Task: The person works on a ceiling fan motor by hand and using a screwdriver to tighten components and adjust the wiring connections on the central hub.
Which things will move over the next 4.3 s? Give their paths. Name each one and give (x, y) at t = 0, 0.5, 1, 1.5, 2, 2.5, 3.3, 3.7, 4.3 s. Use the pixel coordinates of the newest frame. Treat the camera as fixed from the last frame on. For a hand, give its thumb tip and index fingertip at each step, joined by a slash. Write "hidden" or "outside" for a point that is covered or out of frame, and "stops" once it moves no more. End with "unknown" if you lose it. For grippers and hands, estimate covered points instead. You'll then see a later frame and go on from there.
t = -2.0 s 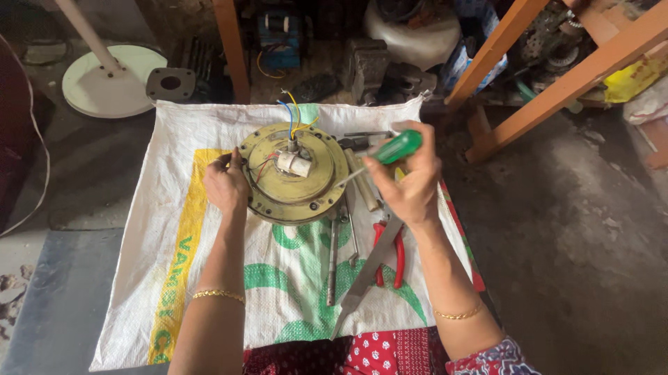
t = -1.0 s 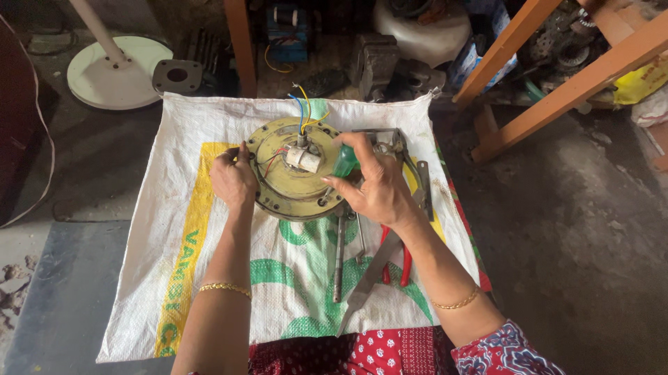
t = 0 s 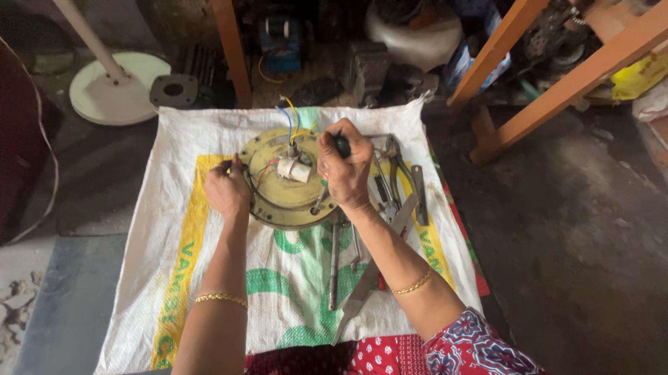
green-handled screwdriver: (329, 177) (397, 159) (358, 214) stops
left hand: (236, 156)/(230, 163) (239, 158)/(232, 164) (226, 173)/(216, 173) (250, 188)/(240, 178) (238, 183)/(240, 168) stops
right hand: (320, 137)/(324, 151) (418, 125)/(415, 142) (356, 146)/(356, 152) (331, 143)/(329, 131) (321, 166)/(316, 148) (312, 164)/(303, 152) (327, 142)/(317, 131) (336, 151)/(331, 139) (324, 145)/(318, 136)

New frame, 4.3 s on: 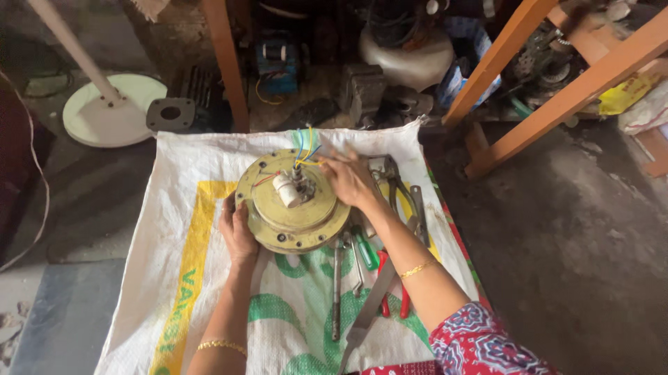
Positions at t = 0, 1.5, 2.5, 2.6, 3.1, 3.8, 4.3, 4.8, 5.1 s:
green-handled screwdriver: (358, 236) (377, 185) (360, 156) (359, 155) (354, 156) (351, 157) (351, 157) (356, 168) (343, 155)
left hand: (241, 205)/(240, 191) (244, 225)/(225, 208) (241, 223)/(224, 207) (241, 223)/(224, 207) (242, 223)/(224, 207) (241, 222)/(223, 206) (240, 222)/(223, 206) (236, 227)/(217, 201) (232, 218)/(214, 195)
right hand: (323, 168)/(316, 158) (377, 181)/(389, 175) (359, 135)/(367, 115) (360, 135)/(368, 117) (355, 133)/(361, 115) (353, 138)/(358, 118) (352, 140)/(356, 119) (330, 127)/(352, 123) (336, 94)/(322, 103)

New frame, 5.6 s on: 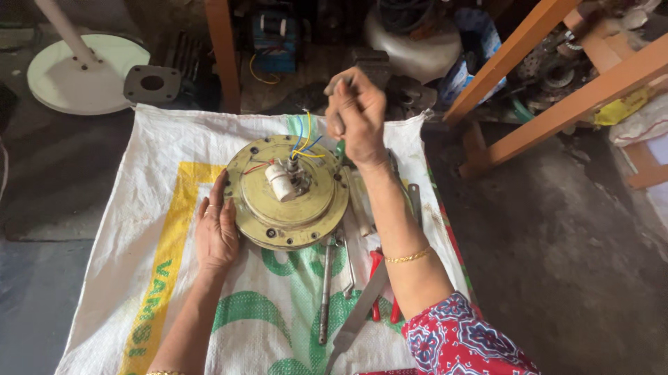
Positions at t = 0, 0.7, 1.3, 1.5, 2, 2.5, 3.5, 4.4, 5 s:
green-handled screwdriver: (340, 147) (354, 148) (373, 149) (379, 136) (264, 107) (259, 117) (263, 121) (261, 120) (263, 116)
left hand: (231, 203)/(222, 174) (228, 204)/(224, 174) (231, 209)/(225, 178) (233, 207)/(227, 177) (234, 210)/(228, 180) (234, 209)/(228, 179) (235, 211)/(228, 181) (236, 169)/(219, 153) (272, 139)/(263, 139)
right hand: (342, 82)/(331, 95) (372, 77)/(363, 88) (407, 82)/(394, 97) (399, 58)/(400, 85) (251, 22)/(246, 57) (235, 51)/(240, 79) (249, 120)/(262, 103) (231, 52)/(230, 64) (215, 45)/(226, 74)

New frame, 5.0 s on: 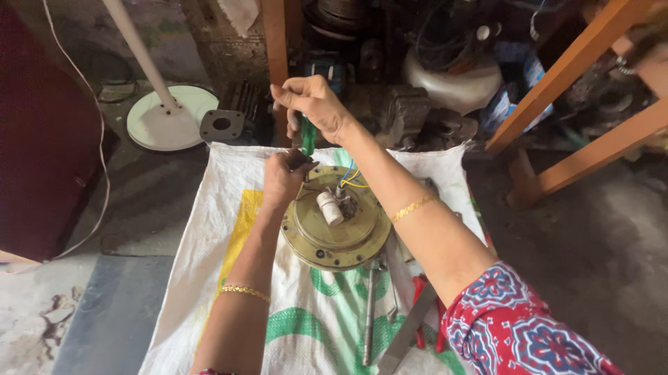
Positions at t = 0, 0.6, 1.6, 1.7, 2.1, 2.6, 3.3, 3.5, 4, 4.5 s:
green-handled screwdriver: (308, 143) (315, 148) (315, 149) (314, 150) (317, 153) (347, 237) (333, 237) stops
left hand: (314, 164)/(307, 164) (315, 165)/(310, 162) (313, 207)/(297, 213) (313, 206)/(296, 212) (315, 208)/(299, 213) (311, 245)/(308, 227) (326, 248)/(323, 237) stops
right hand: (272, 88)/(279, 110) (301, 81)/(300, 105) (297, 80)/(292, 107) (303, 79)/(298, 105) (308, 82)/(303, 106) (334, 165)/(326, 191) (300, 182)/(292, 198) (302, 184)/(292, 199) (300, 188)/(289, 201) (291, 199)/(289, 206)

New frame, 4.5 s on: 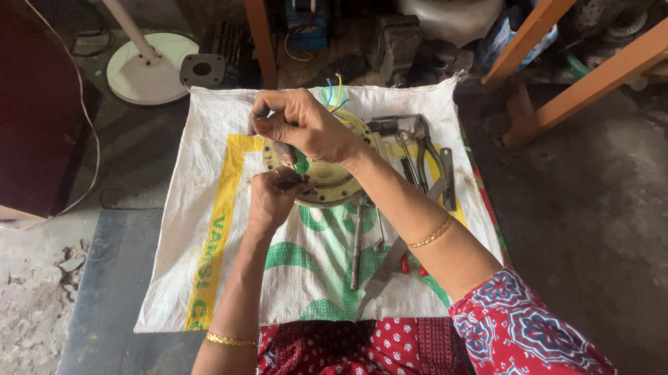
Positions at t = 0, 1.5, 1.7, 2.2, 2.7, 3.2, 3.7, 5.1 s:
left hand: (306, 185)/(303, 179) (307, 188)/(304, 180) (305, 188)/(303, 180) (307, 187)/(305, 181) (307, 187)/(305, 181) (309, 187)/(303, 183) (307, 189)/(291, 172) (279, 169)/(259, 165)
right hand: (256, 127)/(258, 137) (272, 114)/(273, 137) (272, 117)/(274, 140) (266, 122)/(267, 143) (268, 118)/(268, 140) (268, 119)/(270, 139) (272, 117)/(272, 145) (276, 110)/(271, 136)

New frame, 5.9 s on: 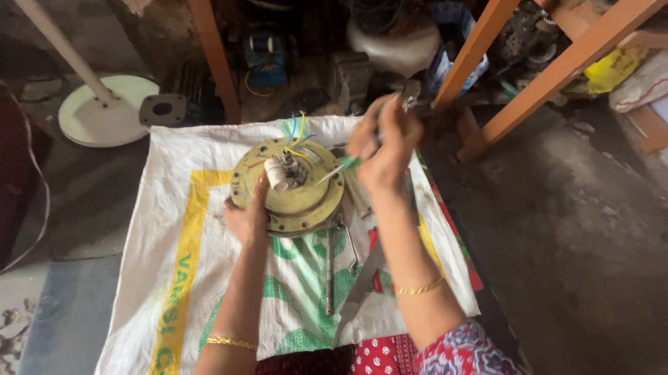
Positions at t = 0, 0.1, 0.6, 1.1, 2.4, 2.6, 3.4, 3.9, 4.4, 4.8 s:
green-handled screwdriver: (349, 164) (370, 146) (348, 151) (341, 154) (333, 153) (335, 155) (294, 96) (269, 111) stops
left hand: (264, 180)/(240, 190) (264, 181)/(241, 185) (254, 178)/(239, 175) (255, 177)/(234, 183) (251, 176)/(229, 198) (252, 179)/(232, 201) (257, 175)/(233, 196) (257, 176)/(236, 198) stops
right hand: (394, 106)/(374, 119) (410, 82)/(390, 99) (365, 90)/(353, 108) (345, 100)/(333, 118) (342, 106)/(340, 104) (345, 107)/(343, 104) (302, 24)/(313, 59) (260, 51)/(276, 84) (270, 41)/(275, 76) (269, 44)/(273, 78)

